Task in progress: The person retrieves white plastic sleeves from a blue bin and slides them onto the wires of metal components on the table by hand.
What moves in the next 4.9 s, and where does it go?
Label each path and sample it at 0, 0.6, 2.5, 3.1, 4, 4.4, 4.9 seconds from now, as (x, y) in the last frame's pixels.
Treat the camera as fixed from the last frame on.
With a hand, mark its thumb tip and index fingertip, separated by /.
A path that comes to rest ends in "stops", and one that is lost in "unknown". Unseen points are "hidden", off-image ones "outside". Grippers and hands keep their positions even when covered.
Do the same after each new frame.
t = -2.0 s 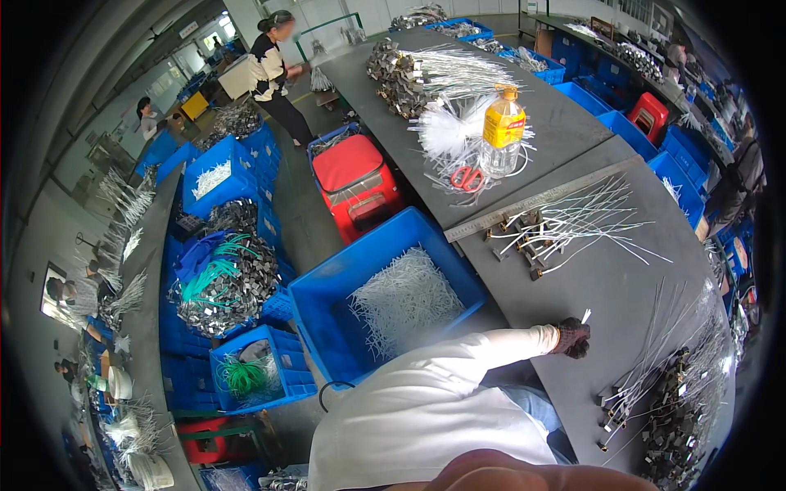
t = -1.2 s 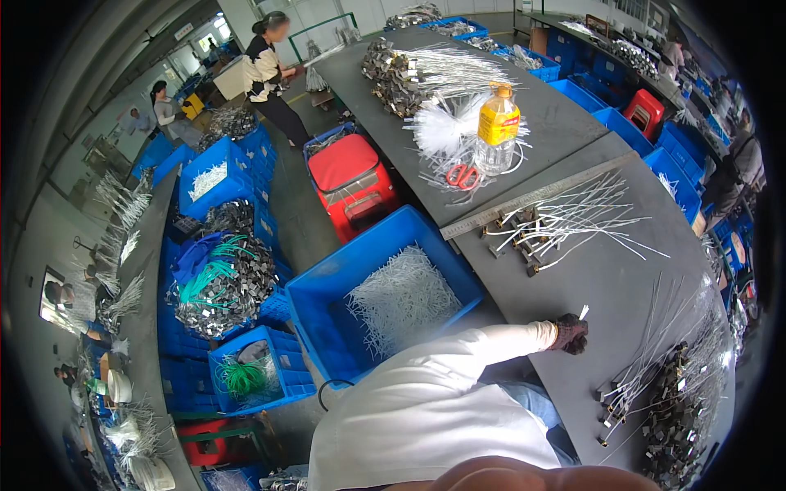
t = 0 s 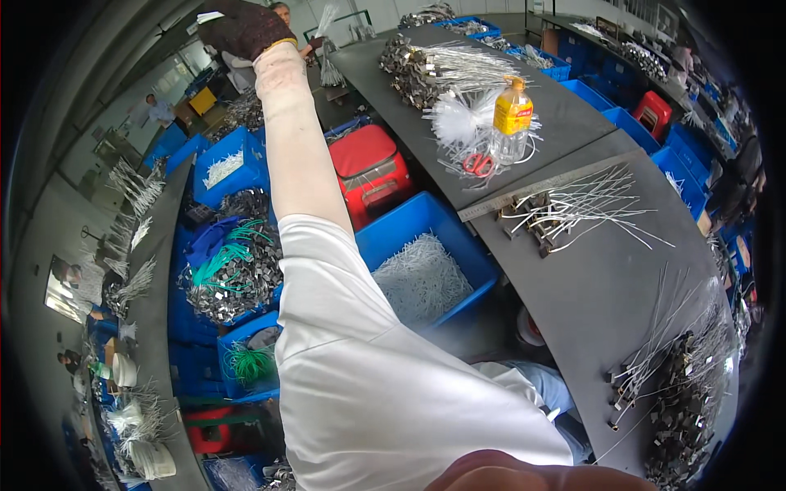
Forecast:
few white plastic sleeves: (210, 17) hidden hidden (332, 39) (626, 357) (577, 255) (564, 224)
metal component with white wire: hidden hidden hidden hidden (666, 311) (588, 234) (574, 295)
left hand: outside/(205, 9) outside (547, 275)/(553, 274) (340, 35)/(340, 15) (629, 367)/(638, 370) (595, 255)/(606, 265) (582, 224)/(585, 236)
right hand: (152, 140)/(156, 104) (306, 277)/(292, 222) (618, 449)/(627, 436) (628, 438)/(633, 427) (602, 431)/(610, 415) (565, 345)/(563, 342) (569, 400)/(574, 395)

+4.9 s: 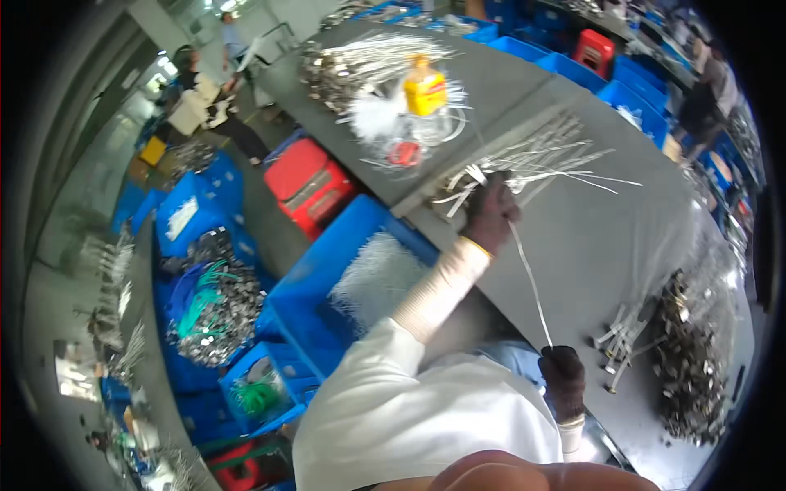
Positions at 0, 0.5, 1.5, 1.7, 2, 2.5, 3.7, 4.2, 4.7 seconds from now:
few white plastic sleeves: (476, 176) (540, 178) (522, 154) (561, 197) (589, 312) (587, 271) (636, 357) (650, 286) (644, 328)
metal component with white wire: (518, 245) (554, 287) (550, 281) (559, 259) (602, 256) (617, 262) stops
metal component with white wire: hidden hidden hidden hidden hidden hidden (612, 402) (599, 385) (615, 370)
left hand: (498, 169)/(506, 181) (541, 159)/(555, 169) (538, 164)/(552, 170) (572, 211)/(587, 220) (581, 339)/(591, 335) (596, 283)/(597, 286) (637, 371)/(636, 377) (656, 293)/(661, 299) (642, 346)/(647, 355)
right hand: (546, 360)/(549, 353) (551, 427)/(555, 421) (562, 421)/(566, 413) (560, 385)/(569, 371) (579, 337)/(596, 319) (594, 344)/(610, 333) (558, 454)/(556, 451) (505, 488)/(503, 484) (554, 450)/(559, 441)

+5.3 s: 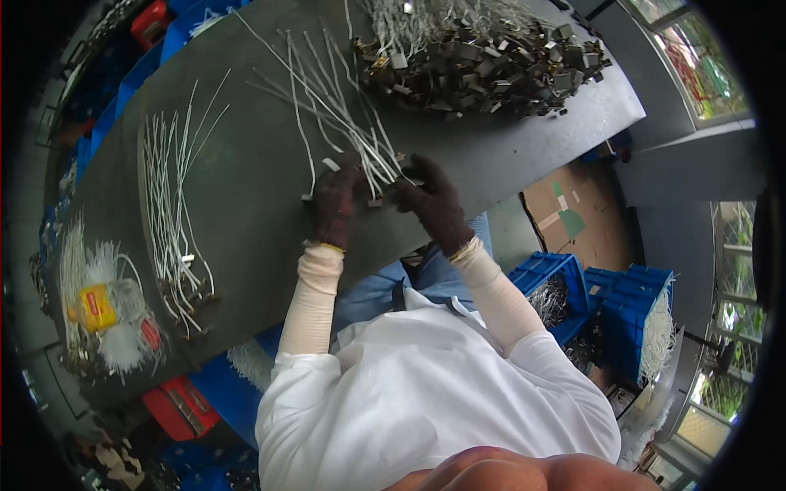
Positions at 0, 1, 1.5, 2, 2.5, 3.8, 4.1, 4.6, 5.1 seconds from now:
few white plastic sleeves: (332, 164) (415, 137) (447, 109) (425, 109) (412, 110) hidden (328, 99) (383, 193) hidden
metal component with white wire: hidden hidden (492, 196) (480, 230) (480, 226) (385, 135) (380, 179) (332, 136) hidden
left hand: (361, 176)/(363, 173) (433, 149)/(441, 144) (467, 126)/(479, 127) (440, 117)/(456, 121) (424, 120)/(440, 119) (357, 130)/(388, 124) (308, 75)/(320, 67) (379, 199)/(383, 185) (249, 369)/(250, 368)
right hand: (408, 182)/(418, 159) (458, 128)/(467, 115) (513, 279)/(510, 281) (522, 354)/(520, 353) (533, 344)/(530, 343) (453, 252)/(442, 232) (462, 275)/(456, 257) (398, 208)/(393, 186) (392, 230)/(385, 217)

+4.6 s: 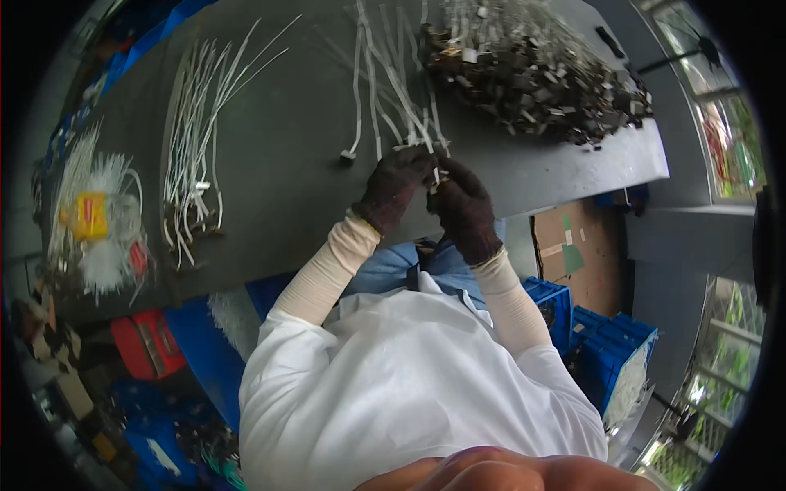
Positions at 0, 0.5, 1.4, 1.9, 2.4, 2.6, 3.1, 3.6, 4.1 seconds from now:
bunch of white plastic sleeves: hidden hidden hidden (240, 323) (231, 323) (225, 342) (214, 330) (216, 332) (214, 338)
left hand: (427, 170)/(434, 158) (228, 312)/(229, 311) (284, 308)/(268, 310) (250, 332)/(241, 328) (243, 338)/(236, 334) (230, 342)/(228, 340) (223, 335)/(210, 330) (226, 334)/(219, 328) (215, 333)/(214, 330)
right hand: (445, 183)/(441, 163) (426, 205)/(420, 192) (301, 259)/(291, 248) (246, 336)/(230, 311) (215, 331)/(219, 327) (217, 313)/(222, 310) (226, 341)/(218, 336) (217, 344)/(211, 336) (216, 311)/(203, 310)

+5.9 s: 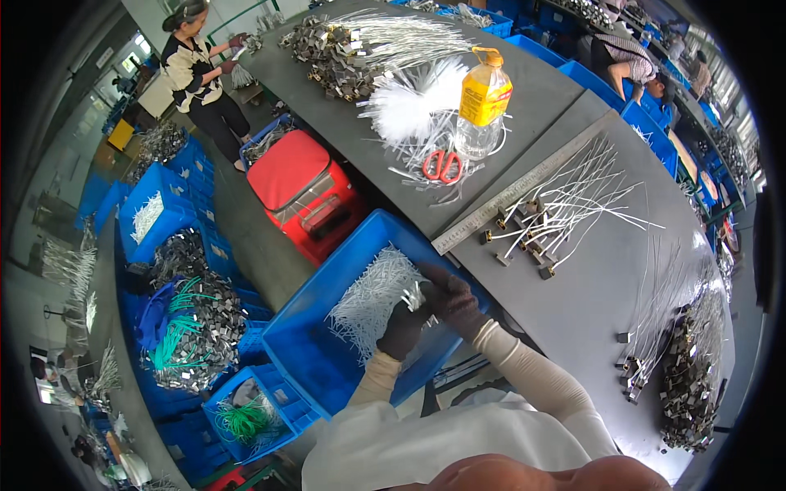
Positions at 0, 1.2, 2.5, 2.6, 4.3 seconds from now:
bunch of white plastic sleeves: (416, 298) hidden (642, 356) (653, 347) (654, 398)
left hand: (432, 306)/(439, 294) (578, 327)/(585, 316) (643, 367)/(646, 364) (657, 357)/(657, 355) (655, 407)/(652, 410)
right hand: (438, 292)/(426, 277) (591, 328)/(598, 311) (676, 367)/(673, 342) (685, 381)/(687, 357) outside

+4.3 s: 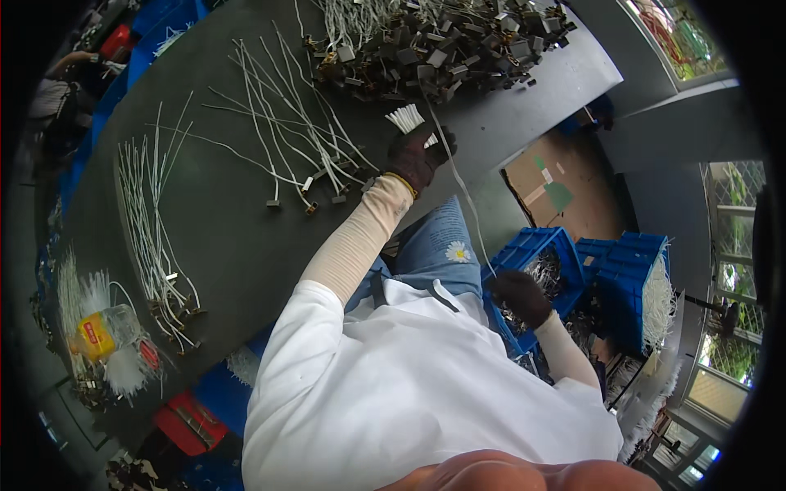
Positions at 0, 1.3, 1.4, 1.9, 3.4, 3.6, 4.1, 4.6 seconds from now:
bunch of white plastic sleeves: (410, 123) (329, 125) (335, 130) (324, 171) (423, 148) (406, 135) (363, 133) (372, 177)
metal component with white wire: (464, 190) (421, 188) (414, 182) (314, 128) hidden hidden hidden hidden
metal component with white wire: hidden hidden hidden hidden (472, 217) (467, 231) (451, 226) (332, 123)
left hand: (426, 124)/(431, 126) (348, 123)/(358, 118) (354, 129)/(365, 124) (349, 175)/(359, 163) (437, 159)/(445, 153) (423, 138)/(432, 136) (381, 131)/(392, 129) (396, 194)/(397, 181)
right hand: (493, 282)/(491, 288) (502, 300)/(499, 293) (497, 295)/(492, 286) (381, 202)/(379, 165) (509, 326)/(506, 327) (511, 338)/(508, 336) (516, 339)/(509, 332) (412, 205)/(410, 170)

